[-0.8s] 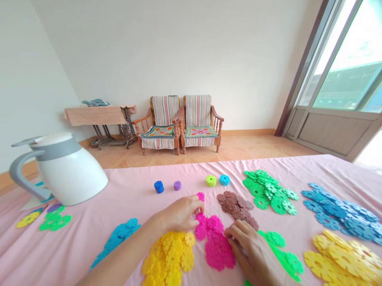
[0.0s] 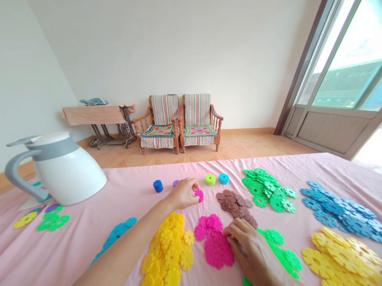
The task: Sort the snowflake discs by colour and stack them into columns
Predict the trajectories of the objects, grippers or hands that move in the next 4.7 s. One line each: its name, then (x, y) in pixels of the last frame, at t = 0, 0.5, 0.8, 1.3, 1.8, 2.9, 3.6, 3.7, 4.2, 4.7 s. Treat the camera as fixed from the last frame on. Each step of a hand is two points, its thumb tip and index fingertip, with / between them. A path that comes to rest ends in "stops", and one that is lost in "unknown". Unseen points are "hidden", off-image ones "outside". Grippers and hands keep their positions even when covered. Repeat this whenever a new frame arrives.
magenta snowflake disc: hidden hidden (199, 232) (199, 233) (198, 195) (200, 193) (200, 193) (200, 193) hidden hidden
magenta snowflake disc: hidden hidden hidden hidden hidden (203, 220) (199, 223) (198, 215) (198, 193) hidden
left hand: (198, 199)/(198, 192) (196, 205)/(198, 201) (198, 242)/(198, 231) (198, 242)/(200, 233) (196, 201)/(199, 195) (200, 215)/(203, 212) (198, 230)/(201, 221) (195, 223)/(199, 214) (197, 197)/(199, 192) (204, 215)/(206, 209)

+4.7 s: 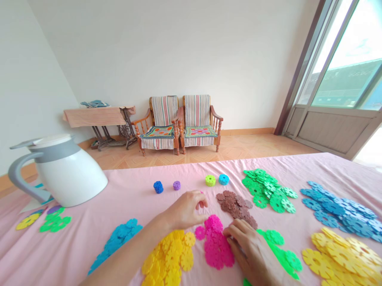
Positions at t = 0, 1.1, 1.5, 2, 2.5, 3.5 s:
magenta snowflake disc: (200, 233) (200, 233) (200, 233) (200, 234) (199, 236) (184, 203)
left hand: (204, 216)/(206, 210) (183, 207)/(189, 203) (197, 231)/(200, 224) (197, 242)/(201, 234) (197, 244)/(200, 235) (185, 207)/(188, 204)

